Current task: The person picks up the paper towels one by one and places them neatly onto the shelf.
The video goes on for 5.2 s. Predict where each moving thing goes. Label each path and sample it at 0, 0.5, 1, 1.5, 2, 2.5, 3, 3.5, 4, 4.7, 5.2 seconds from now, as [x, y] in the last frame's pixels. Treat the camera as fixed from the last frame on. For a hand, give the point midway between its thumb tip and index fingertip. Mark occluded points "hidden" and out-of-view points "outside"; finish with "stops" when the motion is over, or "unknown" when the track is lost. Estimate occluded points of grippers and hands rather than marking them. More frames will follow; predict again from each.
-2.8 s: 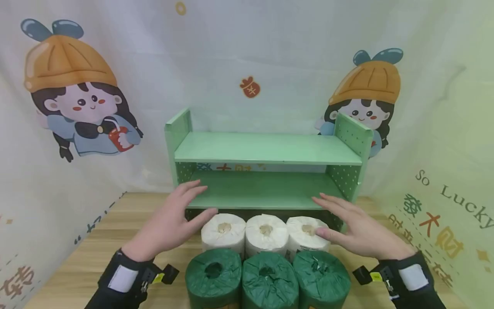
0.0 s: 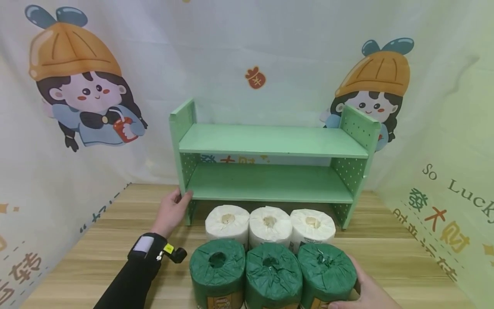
green-wrapped paper roll: [326, 279] [329, 279] [337, 277] [341, 266] [314, 220] [280, 191] [270, 184] [256, 179] [237, 176] [223, 173] [222, 172]
right hand: [319, 264] [322, 264] [336, 258] [340, 245] [311, 204] [280, 176] [272, 174] [255, 167] [240, 165] [235, 168] [234, 170]

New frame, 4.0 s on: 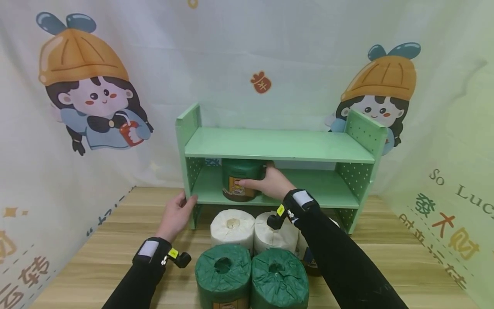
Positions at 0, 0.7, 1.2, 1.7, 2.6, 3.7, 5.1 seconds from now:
green-wrapped paper roll: [242, 179] [228, 177] stops
right hand: [245, 169] [239, 171] [239, 174] [256, 178] [287, 210] [279, 268] [281, 271]

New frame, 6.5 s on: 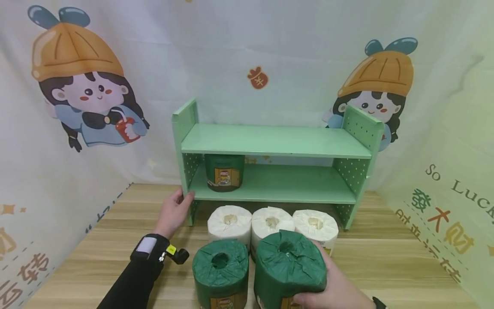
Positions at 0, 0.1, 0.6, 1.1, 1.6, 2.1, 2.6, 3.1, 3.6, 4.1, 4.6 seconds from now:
green-wrapped paper roll: [289, 273] [290, 270] [286, 231] [284, 198] [284, 185] [276, 180] [270, 176] stops
right hand: [285, 254] [285, 251] [283, 215] [281, 186] [282, 175] [278, 168] [271, 165] [268, 165] [276, 163] [278, 176] [258, 215]

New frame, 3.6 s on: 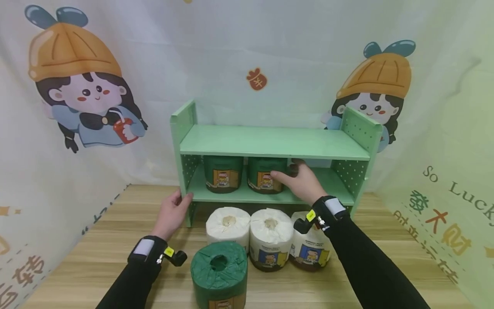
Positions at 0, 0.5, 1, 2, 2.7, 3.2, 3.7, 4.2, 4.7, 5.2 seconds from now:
green-wrapped paper roll: [219, 278] [219, 278] [219, 278] [220, 279] [222, 282] [226, 284] [235, 283] [249, 280] [267, 269] [297, 232]
right hand: [274, 164] [276, 178] [257, 217] [226, 260] [224, 269] [227, 268] [235, 265] [249, 260] [266, 245] [292, 214]

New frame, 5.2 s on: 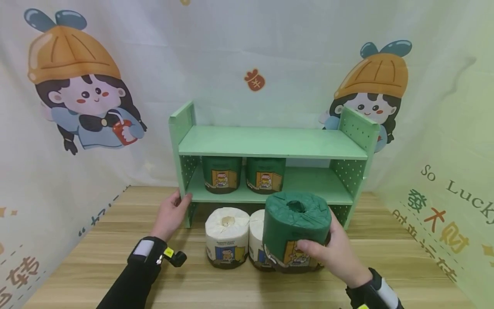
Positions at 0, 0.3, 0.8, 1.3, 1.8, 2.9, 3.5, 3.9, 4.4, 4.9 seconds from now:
green-wrapped paper roll: [296, 232] [308, 211] [318, 191] [316, 182] [314, 178] stops
left hand: [190, 189] [189, 188] [190, 189] [190, 189] [189, 188] [196, 208] [216, 220] [219, 225] stops
right hand: [290, 213] [303, 196] [313, 181] [316, 173] [315, 169] [349, 183] [336, 193] stops

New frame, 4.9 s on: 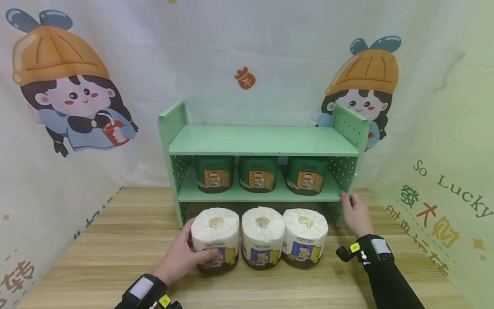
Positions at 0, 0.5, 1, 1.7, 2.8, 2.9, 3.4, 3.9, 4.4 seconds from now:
white-wrapped paper roll: [215, 239] [213, 230] [208, 208] [201, 144] [207, 124] stops
left hand: [209, 226] [204, 219] [201, 197] [195, 138] [196, 122] [197, 121] [200, 120] [194, 122] [202, 139]

